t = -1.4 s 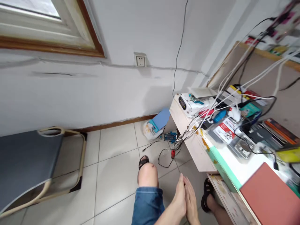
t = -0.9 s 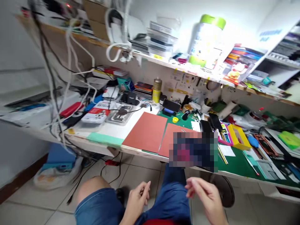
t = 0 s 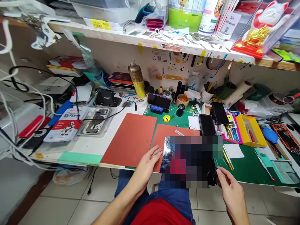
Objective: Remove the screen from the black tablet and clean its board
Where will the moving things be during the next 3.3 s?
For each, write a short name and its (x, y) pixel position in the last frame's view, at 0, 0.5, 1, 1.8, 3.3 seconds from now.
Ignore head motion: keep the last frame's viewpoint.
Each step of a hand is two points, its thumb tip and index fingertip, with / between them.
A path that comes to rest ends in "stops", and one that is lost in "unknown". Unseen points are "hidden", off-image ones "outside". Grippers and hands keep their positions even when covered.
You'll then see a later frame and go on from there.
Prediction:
black tablet screen: (189, 160) (189, 161) (185, 163) (142, 156) (139, 152)
black tablet body: (189, 161) (189, 162) (185, 165) (143, 157) (142, 154)
left hand: (161, 151)/(160, 145) (164, 148)/(165, 143) (160, 149)/(162, 146) (107, 174)/(110, 164) (117, 152)/(120, 160)
right hand: (218, 170)/(217, 170) (215, 166)/(214, 168) (212, 172)/(211, 173) (167, 138)/(167, 140) (154, 142)/(160, 139)

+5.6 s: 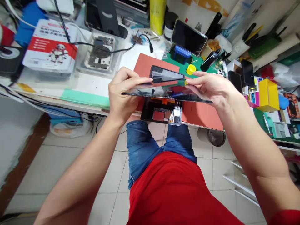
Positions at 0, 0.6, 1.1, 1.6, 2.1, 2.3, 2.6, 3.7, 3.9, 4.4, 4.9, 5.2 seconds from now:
black tablet screen: (168, 93) (168, 89) (171, 85) (179, 73) (177, 52) (178, 48) (174, 54) (174, 54) (177, 45) (172, 92) (163, 111) (165, 108)
left hand: (150, 83)/(152, 79) (148, 79)/(158, 76) (146, 77)/(156, 72) (153, 68)/(156, 71) (160, 43)/(152, 61) (162, 34)/(147, 57) (164, 35)/(154, 53) (166, 40)/(161, 46) (166, 39)/(163, 41) (149, 73)/(161, 71) (139, 97)/(152, 88) (131, 104)/(138, 90)
right hand: (187, 82)/(190, 73) (187, 78)/(187, 80) (190, 83)/(187, 77) (190, 84)/(188, 81) (189, 78)/(188, 84) (189, 73)/(190, 84) (188, 68)/(193, 82) (186, 67)/(190, 79) (188, 69)/(190, 79) (190, 91)/(183, 85) (187, 101)/(179, 96) (187, 99)/(178, 94)

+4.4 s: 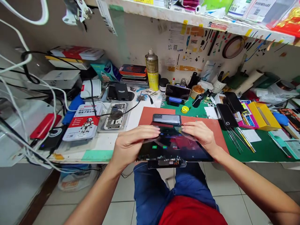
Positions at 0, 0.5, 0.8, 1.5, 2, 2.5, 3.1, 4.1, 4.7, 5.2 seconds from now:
black tablet screen: (172, 145) (168, 157) (170, 151) (167, 146) (167, 146) (166, 145) (169, 141) (156, 149) (161, 147) (159, 148)
black tablet body: (166, 139) (166, 139) (166, 139) (166, 139) (165, 142) (165, 143) (169, 141) (156, 150) (162, 148) (160, 149)
left hand: (153, 139)/(161, 138) (146, 147)/(156, 140) (140, 154)/(145, 143) (144, 177)/(147, 166) (147, 177)/(144, 167) (151, 171)/(149, 161) (151, 161)/(147, 155) (147, 175)/(146, 166) (151, 174)/(155, 175) (151, 174)/(154, 173)
right hand: (187, 135)/(181, 132) (188, 141)/(180, 139) (188, 138)/(179, 136) (186, 137)/(177, 135) (187, 137)/(177, 135) (188, 137)/(177, 135) (196, 150)/(186, 150) (172, 174)/(166, 175) (171, 116)/(168, 114) (172, 116)/(167, 114)

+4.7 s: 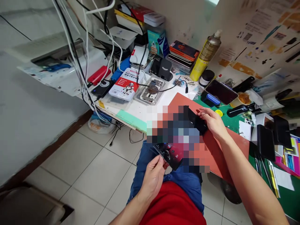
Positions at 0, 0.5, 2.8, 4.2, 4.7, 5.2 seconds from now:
black tablet screen: (180, 137) (179, 137) (169, 142) hidden (167, 140) (168, 137)
black tablet body: (180, 139) (178, 138) (169, 143) hidden (167, 141) (167, 138)
left hand: (164, 156)/(166, 158) (164, 156)/(165, 156) (151, 156)/(151, 164) unknown
right hand: (202, 114)/(199, 110) (203, 114)/(198, 109) (194, 145)/(190, 140) (192, 164)/(192, 168) (196, 170)/(194, 168) unknown

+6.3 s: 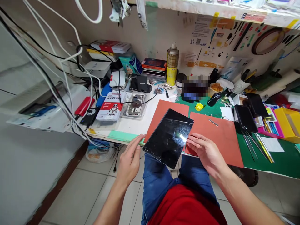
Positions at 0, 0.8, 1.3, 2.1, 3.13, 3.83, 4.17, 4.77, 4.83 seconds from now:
black tablet screen: (169, 138) (169, 138) (170, 138) (174, 141) (172, 139) (164, 149) (177, 147) (181, 123) (178, 120)
left hand: (140, 146)/(144, 136) (142, 149)/(147, 136) (138, 147)/(143, 136) (153, 125)/(157, 127) (152, 126)/(156, 124) (157, 135)/(167, 131) (159, 137)/(167, 132) unknown
right hand: (193, 137)/(193, 135) (189, 133)/(189, 134) (181, 131)/(184, 131) (187, 134)/(189, 131) (186, 131)/(187, 127) (183, 134)/(184, 136) (193, 142)/(196, 127) (186, 138)/(185, 137) (185, 137)/(186, 136)

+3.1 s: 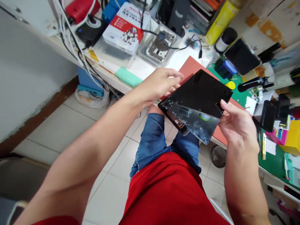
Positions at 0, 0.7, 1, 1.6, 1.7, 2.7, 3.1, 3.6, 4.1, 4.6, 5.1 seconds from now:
black tablet screen: (197, 105) (191, 111) (205, 115) (223, 89) (230, 80) (237, 72) (237, 65) (236, 62) (236, 58) (241, 53) (247, 49)
black tablet body: (185, 109) (185, 109) (185, 109) (185, 109) (185, 109) (186, 106) (193, 112) (198, 116) (199, 115) (196, 116) (196, 116)
left hand: (179, 80)/(185, 80) (186, 92)/(202, 92) (193, 93)/(203, 92) unknown
right hand: (219, 101)/(222, 98) (227, 100)/(217, 106) (223, 115)/(237, 100) (220, 108)/(218, 107) (219, 107)/(218, 107) (193, 125)/(183, 120) (210, 132)/(197, 127) (226, 127)/(215, 128) (221, 123)/(215, 122) (215, 128)/(213, 123) (211, 119)/(206, 117)

